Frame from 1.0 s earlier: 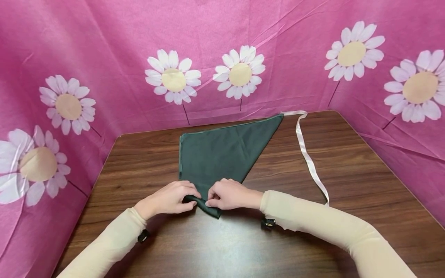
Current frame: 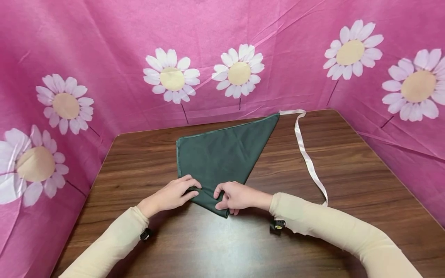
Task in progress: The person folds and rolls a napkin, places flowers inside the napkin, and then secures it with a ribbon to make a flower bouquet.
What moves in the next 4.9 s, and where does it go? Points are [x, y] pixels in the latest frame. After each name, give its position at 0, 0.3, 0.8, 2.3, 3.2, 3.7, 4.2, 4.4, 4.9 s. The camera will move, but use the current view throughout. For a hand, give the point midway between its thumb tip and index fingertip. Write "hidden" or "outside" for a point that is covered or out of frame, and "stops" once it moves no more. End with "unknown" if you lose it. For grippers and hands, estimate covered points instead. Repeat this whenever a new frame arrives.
dark green cloth napkin: [218, 161] [218, 161] [221, 161] [228, 169] [229, 169] [230, 169] stops
left hand: [203, 193] [206, 202] [215, 204] [216, 198] [230, 211] [236, 208] [243, 208] [243, 207] [239, 206]
right hand: [220, 206] [220, 205] [225, 206] [246, 213] [249, 213] [250, 214] [256, 216] [255, 213] [255, 207]

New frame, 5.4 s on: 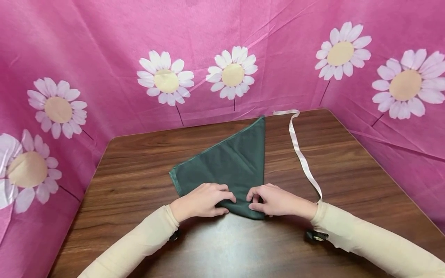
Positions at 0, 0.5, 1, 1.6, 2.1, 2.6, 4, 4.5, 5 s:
left hand: [236, 209] [237, 207] [238, 206] [226, 198] [231, 198] [238, 206] [244, 202] [245, 200] [245, 195]
right hand: [254, 207] [251, 213] [253, 207] [257, 201] [259, 201] [264, 197] [262, 194] [262, 193] [262, 199]

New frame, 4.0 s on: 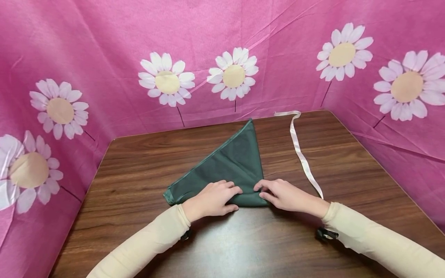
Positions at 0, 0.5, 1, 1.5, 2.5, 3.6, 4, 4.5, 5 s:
left hand: [244, 203] [245, 202] [245, 196] [244, 196] [245, 197] [247, 198] [246, 196] [246, 194] [245, 190]
right hand: [263, 195] [263, 194] [263, 200] [263, 193] [264, 193] [260, 185] [262, 184] [264, 183] [261, 190]

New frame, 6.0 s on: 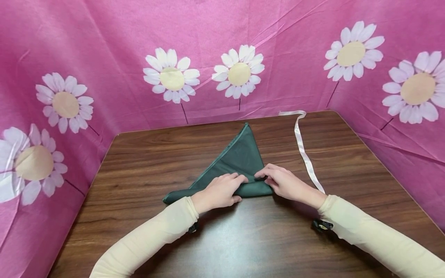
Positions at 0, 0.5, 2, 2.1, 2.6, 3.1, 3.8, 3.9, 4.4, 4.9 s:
dark green cloth napkin: [232, 168] [232, 168] [235, 171] [235, 170] [236, 172] [238, 170] [239, 171] [239, 172] [243, 171] [244, 171]
right hand: [266, 180] [267, 185] [263, 185] [264, 186] [266, 193] [264, 188] [266, 194] [267, 194] [267, 186] [270, 179]

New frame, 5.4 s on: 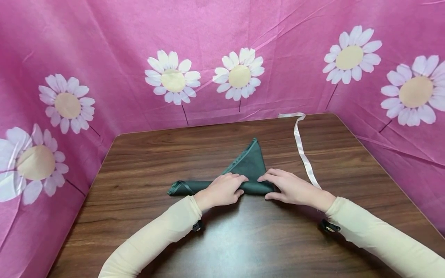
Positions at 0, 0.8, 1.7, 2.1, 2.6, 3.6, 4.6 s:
dark green cloth napkin: [245, 172] [250, 179] [250, 182] [248, 184] [247, 183] [246, 183] [242, 180]
right hand: [267, 191] [265, 184] [266, 182] [265, 187] [266, 175] [262, 187] [266, 178]

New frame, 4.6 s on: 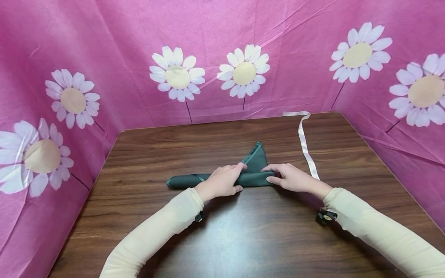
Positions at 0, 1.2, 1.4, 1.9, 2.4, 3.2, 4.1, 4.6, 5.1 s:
right hand: [269, 177] [266, 181] [266, 181] [265, 176] [270, 172] [264, 176] [268, 186] stops

